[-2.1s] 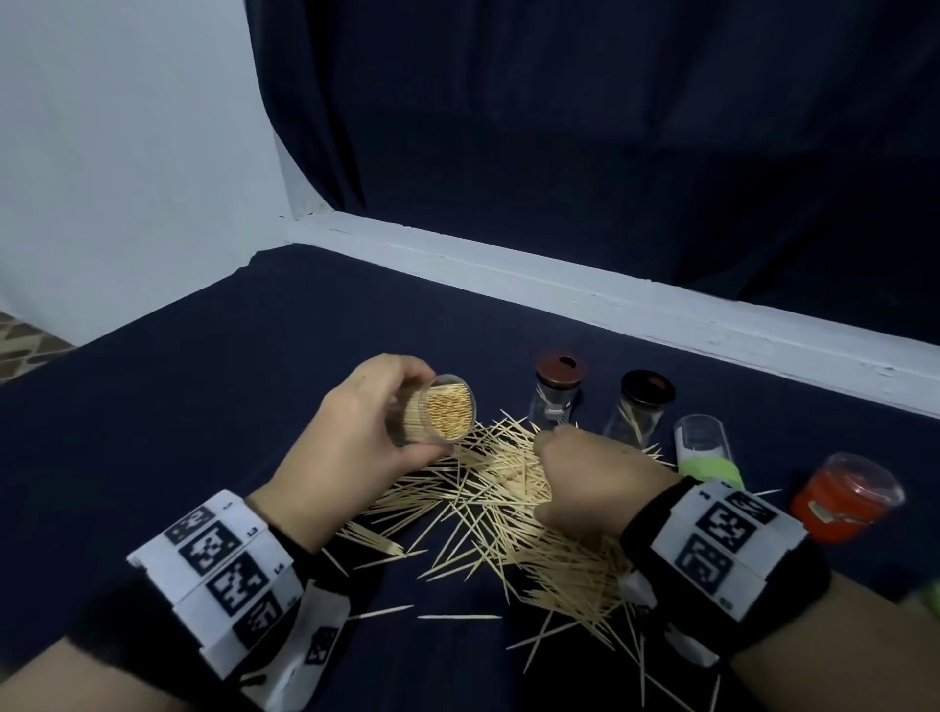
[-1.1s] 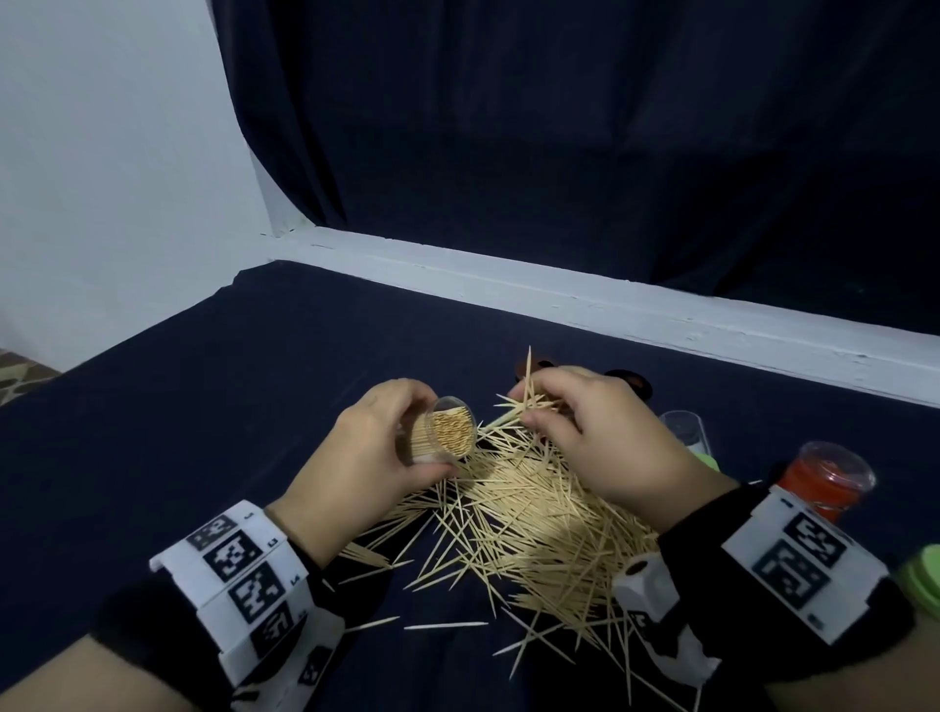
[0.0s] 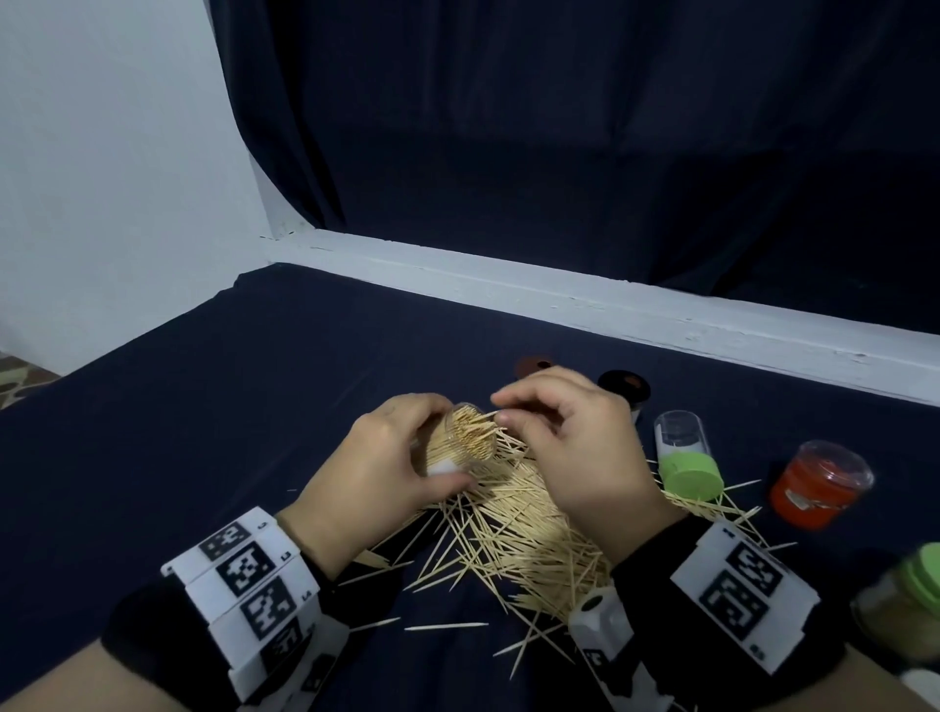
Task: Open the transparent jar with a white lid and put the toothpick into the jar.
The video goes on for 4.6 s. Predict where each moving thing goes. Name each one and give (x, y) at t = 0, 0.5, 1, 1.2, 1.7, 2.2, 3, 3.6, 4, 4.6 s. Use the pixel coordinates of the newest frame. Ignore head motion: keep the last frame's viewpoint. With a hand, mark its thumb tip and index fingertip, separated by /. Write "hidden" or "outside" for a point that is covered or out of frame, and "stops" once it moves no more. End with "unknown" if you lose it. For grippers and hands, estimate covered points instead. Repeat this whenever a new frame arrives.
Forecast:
clear toothpick jar with white label: (449, 443) (453, 442) (441, 437) (441, 438) (402, 424) (406, 426) (428, 439) (442, 460) (438, 448) (447, 453)
small bunch of toothpicks: hidden hidden hidden hidden hidden hidden (483, 431) (465, 459) (484, 441) (474, 442)
left hand: (475, 486)/(461, 414) (478, 488)/(465, 414) (478, 475)/(459, 409) (474, 474)/(456, 406) (429, 462)/(405, 398) (431, 464)/(407, 403) (447, 475)/(435, 418) (463, 495)/(466, 431) (462, 486)/(456, 414) (478, 495)/(470, 420)
right hand: (500, 410)/(489, 399) (498, 409)/(490, 401) (464, 429)/(453, 428) (472, 421)/(463, 417) (457, 543)/(517, 472) (493, 505)/(503, 472) (509, 435)/(513, 445) (492, 460)/(478, 407) (490, 437)/(485, 428) (487, 436)/(479, 433)

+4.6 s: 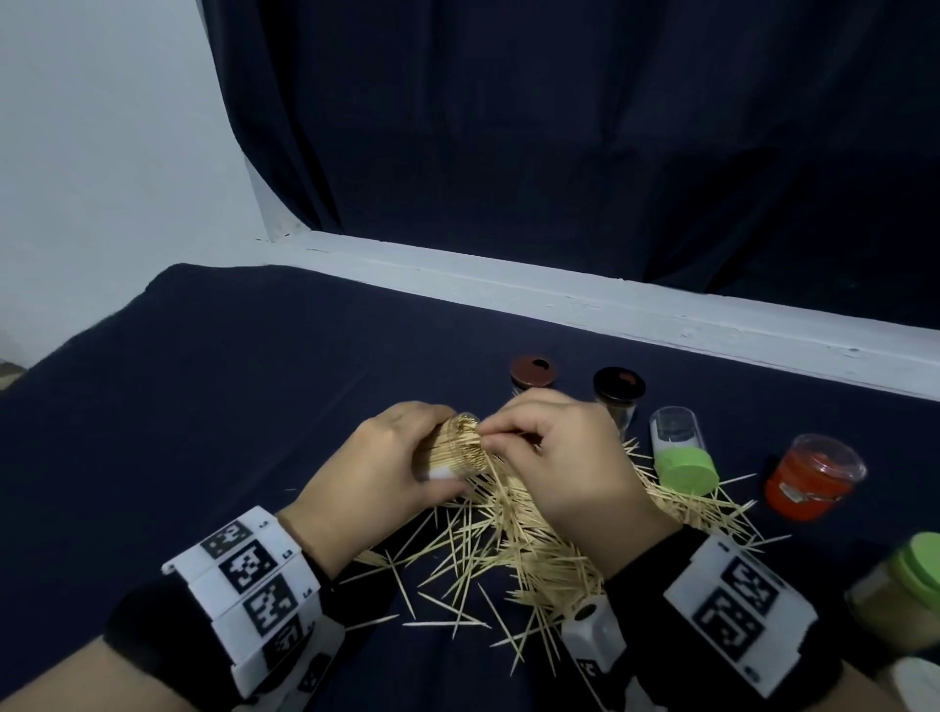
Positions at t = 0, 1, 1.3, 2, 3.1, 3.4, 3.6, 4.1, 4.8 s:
clear toothpick jar with white label: (444, 451) (443, 442) (449, 448) (448, 447) (442, 435) (434, 437) (446, 431) (448, 432) (554, 437)
small bunch of toothpicks: (470, 439) (483, 424) (474, 435) (469, 433) hidden hidden hidden hidden hidden
left hand: (475, 491)/(466, 418) (472, 485)/(463, 411) (486, 492)/(473, 420) (481, 492)/(470, 417) (482, 481)/(459, 401) (482, 478)/(461, 403) (479, 475)/(453, 396) (481, 474)/(457, 395) (592, 496)/(562, 400)
right hand: (483, 433)/(475, 430) (483, 444)/(494, 357) (486, 419)/(472, 407) (477, 428)/(468, 417) (469, 406)/(452, 395) (450, 423)/(446, 421) (475, 395)/(470, 376) (480, 402)/(471, 406) (691, 430)/(681, 420)

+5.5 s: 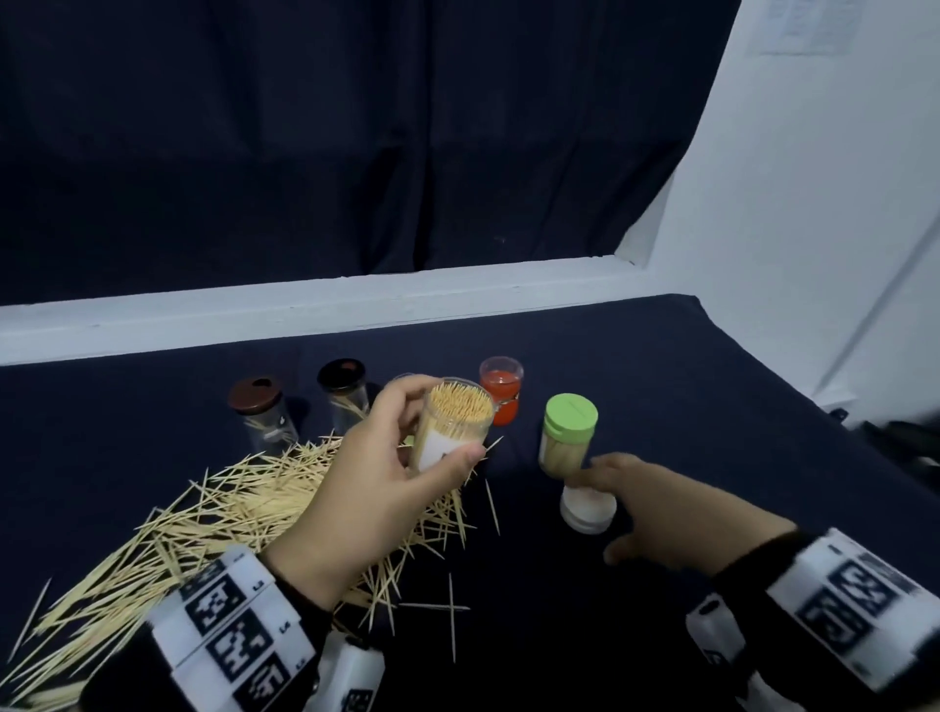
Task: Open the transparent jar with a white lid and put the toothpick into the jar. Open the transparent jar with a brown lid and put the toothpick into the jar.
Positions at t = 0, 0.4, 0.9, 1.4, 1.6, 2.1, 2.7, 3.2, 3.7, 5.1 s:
clear toothpick jar with white label: (451, 427) (439, 417) (435, 444) (446, 459) (451, 462) (458, 459) (551, 477) (582, 500) (591, 491) (591, 491)
white jar lid: (587, 506) (556, 478) (489, 418) (487, 434) (491, 436) (499, 441) (581, 441) (590, 470) (607, 463) (607, 463)
clear plastic jar for the brown lid: (269, 427) (269, 427) (269, 427) (269, 427) (269, 427) (269, 427) (269, 427) (269, 427) hidden (357, 428)
brown jar lid: (254, 393) (254, 393) (254, 393) (254, 393) (254, 393) (254, 393) (254, 393) (254, 393) hidden (419, 397)
left hand: (488, 451)/(457, 386) (466, 436)/(453, 373) (467, 478)/(457, 403) (474, 489)/(470, 426) (488, 496)/(475, 425) (493, 487)/(482, 420) (526, 502)/(512, 427) (480, 539)/(469, 479) (343, 414)/(317, 359) (405, 451)/(386, 385)
right hand: (601, 555)/(558, 470) (545, 500)/(530, 449) (486, 443)/(468, 367) (472, 450)/(455, 406) (472, 424)/(466, 423) (488, 417)/(473, 405) (541, 465)/(548, 399) (563, 500)/(584, 445) (470, 548)/(460, 485) (373, 419)/(399, 359)

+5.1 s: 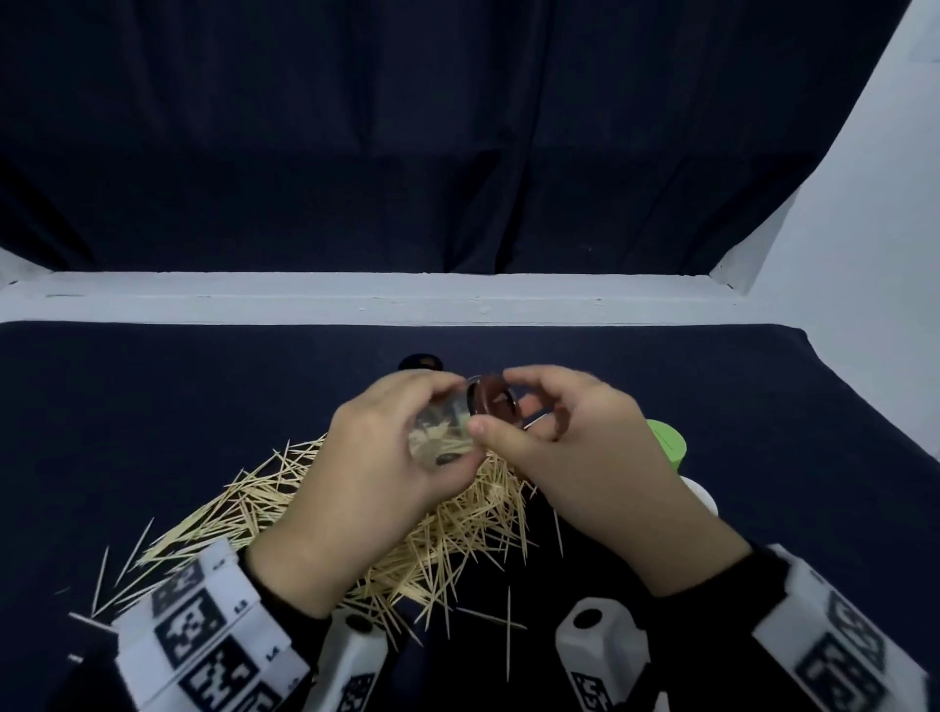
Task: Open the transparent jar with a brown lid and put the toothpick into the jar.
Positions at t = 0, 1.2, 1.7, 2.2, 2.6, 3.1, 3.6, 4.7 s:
clear plastic jar for the brown lid: (444, 429) (227, 465) (182, 477) (214, 465) (254, 461) (298, 441) (303, 448) (216, 419)
small bunch of toothpicks: hidden hidden hidden hidden (352, 462) (321, 443) (334, 454) (226, 426)
large pile of loose toothpicks: (433, 536) (433, 536) (433, 536) (298, 487) (335, 500) stops
left hand: (487, 458)/(475, 389) (264, 475)/(217, 427) (220, 496)/(185, 445) (245, 484)/(225, 446) (280, 490)/(264, 441) (318, 472)/(313, 415) (332, 481)/(314, 432) (241, 452)/(220, 394)
right hand: (463, 423)/(490, 365) (517, 570)/(510, 509) (373, 570)/(372, 469) (361, 498)/(367, 458) (373, 461)/(372, 445) (354, 422)/(344, 430) (351, 487)/(283, 371) (290, 398)/(274, 389)

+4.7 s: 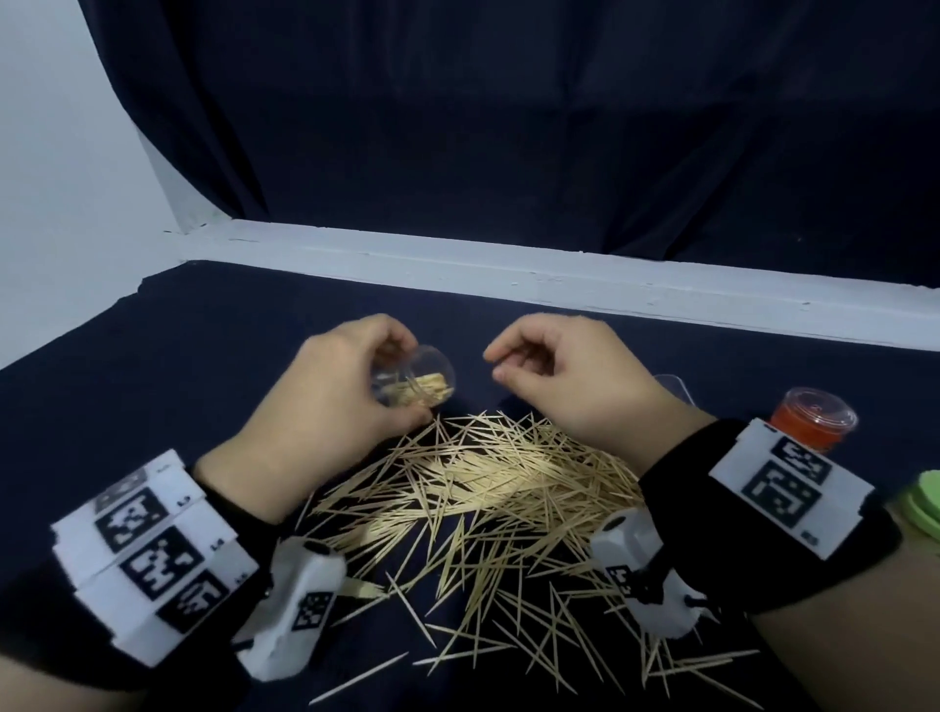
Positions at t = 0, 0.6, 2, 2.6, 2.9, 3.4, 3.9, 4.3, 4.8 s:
clear plastic jar for the brown lid: (414, 380) (219, 408) (247, 429) (248, 432) (263, 437) (307, 463) (310, 465) (315, 462) (321, 451)
small bunch of toothpicks: (423, 389) (237, 413) (264, 432) (263, 435) (276, 444) (314, 474) (318, 472) (328, 469) hidden
small bunch of toothpicks: hidden hidden hidden (385, 494) (385, 494) (381, 501) (383, 483) (370, 436) (351, 450)
large pile of loose toothpicks: (507, 484) (445, 505) (428, 477) (435, 543) stops
left hand: (433, 420)/(422, 353) (245, 440)/(215, 389) (275, 453)/(245, 404) (279, 455)/(244, 405) (288, 464)/(261, 411) (323, 494)/(309, 438) (323, 495)/(312, 441) (338, 492)/(329, 433) (352, 489)/(348, 429)
right hand: (491, 369)/(479, 356) (332, 529)/(252, 508) (378, 577)/(375, 578) (386, 476)/(391, 439) (390, 550)/(396, 472) (391, 524)/(402, 481) (423, 483)/(424, 493) (398, 444)/(416, 442) (377, 468)/(370, 443)

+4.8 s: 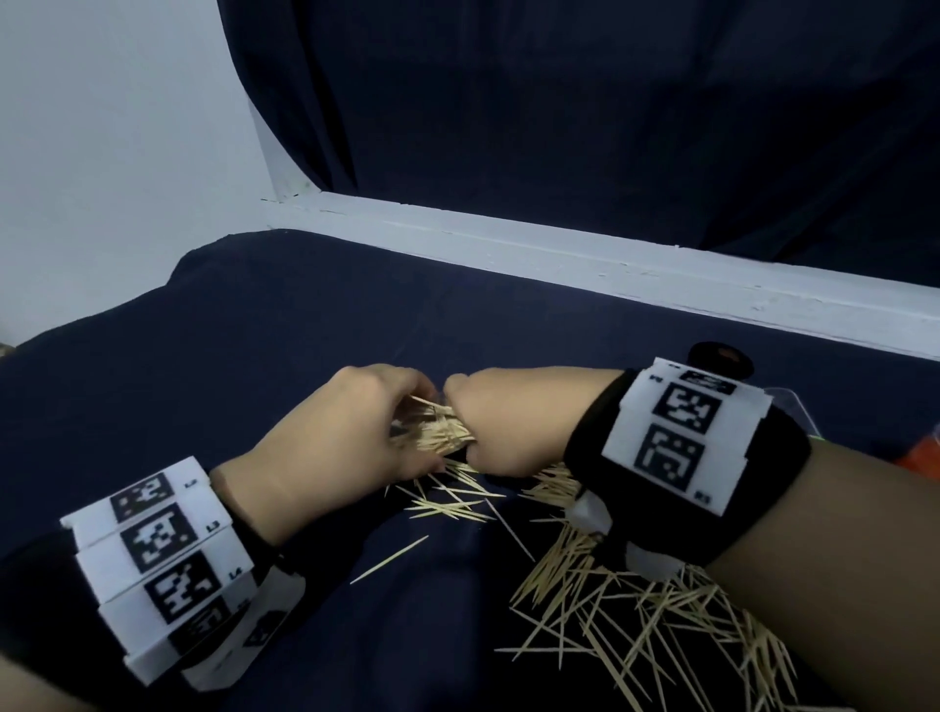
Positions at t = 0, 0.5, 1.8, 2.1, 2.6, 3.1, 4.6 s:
clear plastic jar for the brown lid: (416, 426) (424, 431) (468, 388) (478, 363) (481, 354) (481, 347) (340, 370)
small bunch of toothpicks: (444, 429) (457, 427) (496, 391) (503, 364) (497, 364) (498, 356) (356, 378)
left hand: (443, 468)/(442, 407) (458, 473)/(449, 409) (505, 437)/(494, 365) (504, 399)/(490, 333) (498, 394)/(493, 324) (512, 384)/(492, 308) (364, 406)/(344, 343)
right hand: (469, 450)/(462, 424) (459, 429)/(442, 418) (506, 386)/(506, 372) (501, 388)/(532, 345) (518, 366)/(518, 360) (530, 355)/(521, 350) (414, 481)/(364, 485)

